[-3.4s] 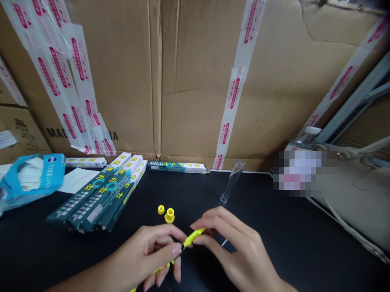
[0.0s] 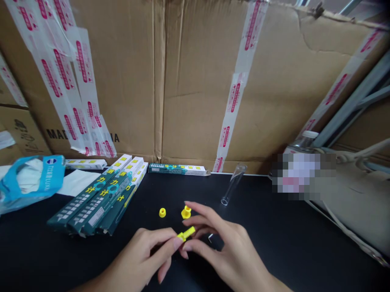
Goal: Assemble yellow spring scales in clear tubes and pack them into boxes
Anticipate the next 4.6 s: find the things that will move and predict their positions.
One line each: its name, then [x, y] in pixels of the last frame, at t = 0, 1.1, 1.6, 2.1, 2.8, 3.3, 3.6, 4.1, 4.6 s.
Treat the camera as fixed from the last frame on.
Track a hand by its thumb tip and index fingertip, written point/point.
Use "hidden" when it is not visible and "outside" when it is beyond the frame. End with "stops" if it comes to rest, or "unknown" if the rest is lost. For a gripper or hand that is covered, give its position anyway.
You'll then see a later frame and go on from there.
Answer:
yellow scale rod with spring and hook: [155, 261] [139, 280] [154, 277] [149, 258] [176, 233] [178, 225] [173, 235] [173, 242] [155, 235]
yellow slotted connector with threaded stem: [186, 234] [174, 205] [193, 227] [180, 197] [181, 163] [174, 165] [156, 183] [154, 181] [141, 185]
clear plastic tube: [233, 185] [235, 194] [218, 211] [189, 190] [185, 159] [178, 206] [164, 209] [165, 215] [148, 206]
left hand: [183, 235]/[183, 262] [175, 204]/[172, 230] [192, 229]/[187, 223] [172, 187]/[174, 222] [178, 180]/[194, 203] [183, 234]/[191, 227] [178, 237]/[193, 240] [173, 250]/[194, 250] [155, 231]/[165, 229]
right hand: [187, 237]/[186, 206] [225, 200]/[216, 194] [205, 221]/[197, 215] [180, 261]/[171, 227] [171, 277]/outside [171, 268]/[168, 271] [167, 259]/[164, 254] [178, 276]/[170, 291] [173, 274]/[172, 256]

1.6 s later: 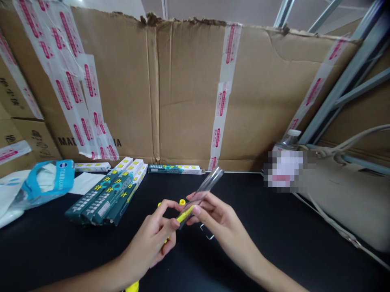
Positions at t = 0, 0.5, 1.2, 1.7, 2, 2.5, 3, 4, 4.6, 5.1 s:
yellow scale rod with spring and hook: [152, 253] [148, 236] [168, 216] [171, 213] [168, 222] [167, 226] [153, 222] [156, 237] [149, 233] [150, 234]
yellow slotted connector with threaded stem: [185, 215] [172, 190] [172, 162] [168, 164] [153, 180] [152, 178] [141, 182] [194, 219] [186, 208] [187, 207]
clear plastic tube: [200, 197] [179, 183] [173, 158] [170, 196] [160, 199] [161, 205] [146, 200] [185, 225] [175, 218] [170, 221]
large yellow flanged cap: [182, 203] [182, 203] [182, 203] [182, 203] [182, 203] [182, 203] [182, 203] [182, 203] [215, 184] [207, 194]
left hand: [182, 214]/[181, 214] [165, 181]/[168, 211] [169, 174]/[183, 193] [174, 217]/[183, 215] [170, 220]/[184, 225] [166, 230]/[186, 234] [152, 217]/[162, 218] [180, 231]/[172, 242] [169, 217]/[157, 232] [168, 219]/[168, 219]
right hand: [191, 206]/[186, 203] [171, 236]/[167, 217] [164, 247]/[155, 264] [164, 242]/[164, 251] [162, 239]/[162, 240] [168, 245]/[165, 264] [166, 247]/[169, 241] [177, 215]/[175, 200] [215, 189]/[211, 185] [206, 202]/[205, 189]

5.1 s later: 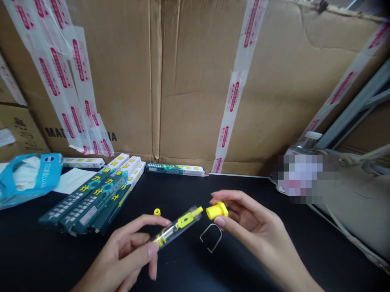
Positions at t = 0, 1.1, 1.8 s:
yellow scale rod with spring and hook: [141, 252] [136, 260] [144, 266]
yellow slotted connector with threaded stem: [188, 218] [189, 232] [187, 244]
clear plastic tube: [166, 235] [162, 247] [164, 256]
large yellow flanged cap: [218, 212] [205, 224] [197, 237]
left hand: [164, 237]/[165, 230] [153, 218]/[159, 241] [164, 230]/[170, 249]
right hand: [213, 217]/[212, 200] [202, 232]/[204, 219] [195, 238]/[195, 226]

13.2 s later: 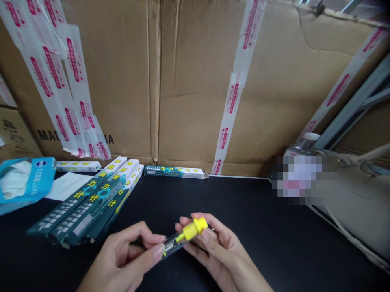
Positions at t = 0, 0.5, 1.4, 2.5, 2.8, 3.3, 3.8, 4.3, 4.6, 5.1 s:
yellow scale rod with spring and hook: [143, 264] [143, 264] [138, 255] [145, 266] [141, 271] [140, 268] [137, 270] stops
yellow slotted connector with threaded stem: [182, 236] [181, 238] [178, 227] [189, 244] [191, 242] [185, 242] stops
clear plastic tube: [166, 247] [165, 249] [160, 241] [166, 256] [165, 257] [162, 255] [160, 256] [158, 258] stops
large yellow flanged cap: [193, 230] [192, 231] [188, 220] [200, 239] [201, 235] [196, 236] [195, 237] stops
small yellow nut: [202, 224] [201, 225] [197, 214] [209, 236] [210, 231] [204, 231] [204, 233] stops
U-shaped metal wire handle: hidden hidden [213, 242] [211, 237] [209, 233] [207, 238] [205, 240] [205, 242] [205, 241] [207, 245]
left hand: [168, 244]/[153, 256] [167, 241]/[153, 256] [165, 237]/[156, 245] [168, 240]/[167, 252] [168, 250]/[176, 238] [173, 249]/[179, 244] [172, 242]/[177, 267] [169, 242]/[171, 284] [168, 243]/[172, 283] [162, 234]/[175, 238]
right hand: [201, 233]/[192, 220] [199, 231]/[193, 220] [222, 268]/[205, 226] [207, 224]/[195, 220] [207, 218]/[191, 225] [205, 225]/[187, 220] [205, 230]/[187, 221] [203, 232]/[188, 225] [202, 228]/[193, 233] [199, 225]/[201, 246]

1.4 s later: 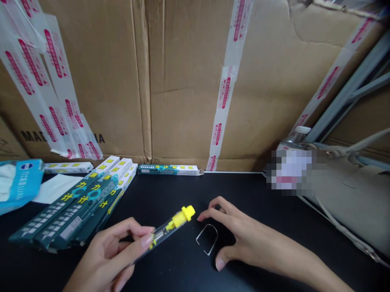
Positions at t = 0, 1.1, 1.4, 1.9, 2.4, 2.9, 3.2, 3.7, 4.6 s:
yellow scale rod with spring and hook: [129, 256] [137, 266] [132, 272] [131, 268] [128, 271] [125, 272] [124, 272] [126, 271] [122, 268]
yellow slotted connector with threaded stem: [171, 225] [182, 242] [183, 240] [178, 240] [177, 241] [175, 244] [175, 242] [176, 243] [176, 239]
clear plastic tube: [152, 240] [158, 255] [157, 256] [155, 254] [153, 256] [150, 258] [149, 258] [150, 258] [146, 255]
large yellow flanged cap: [182, 217] [193, 236] [194, 232] [189, 233] [187, 234] [186, 237] [186, 236] [187, 237] [188, 233]
small yellow nut: [190, 212] [202, 233] [203, 228] [197, 228] [196, 230] [197, 232] [195, 232] [196, 232] [199, 227]
U-shaped metal wire handle: [207, 238] [204, 233] [202, 229] [200, 235] [198, 237] [198, 239] [198, 238] [200, 241] [236, 232]
left hand: [157, 236]/[148, 244] [159, 240]/[160, 251] [159, 249]/[169, 236] [165, 248]/[173, 242] [163, 241]/[170, 265] [161, 241]/[164, 282] [160, 242]/[165, 282] [153, 233]/[169, 237] [138, 218]/[141, 248]
right hand: [216, 263]/[200, 223] [200, 221]/[189, 217] [200, 215]/[185, 223] [197, 222]/[180, 218] [197, 227]/[180, 218] [196, 229]/[181, 222] [194, 225]/[187, 231] [192, 222]/[195, 243] [196, 244]/[201, 224]

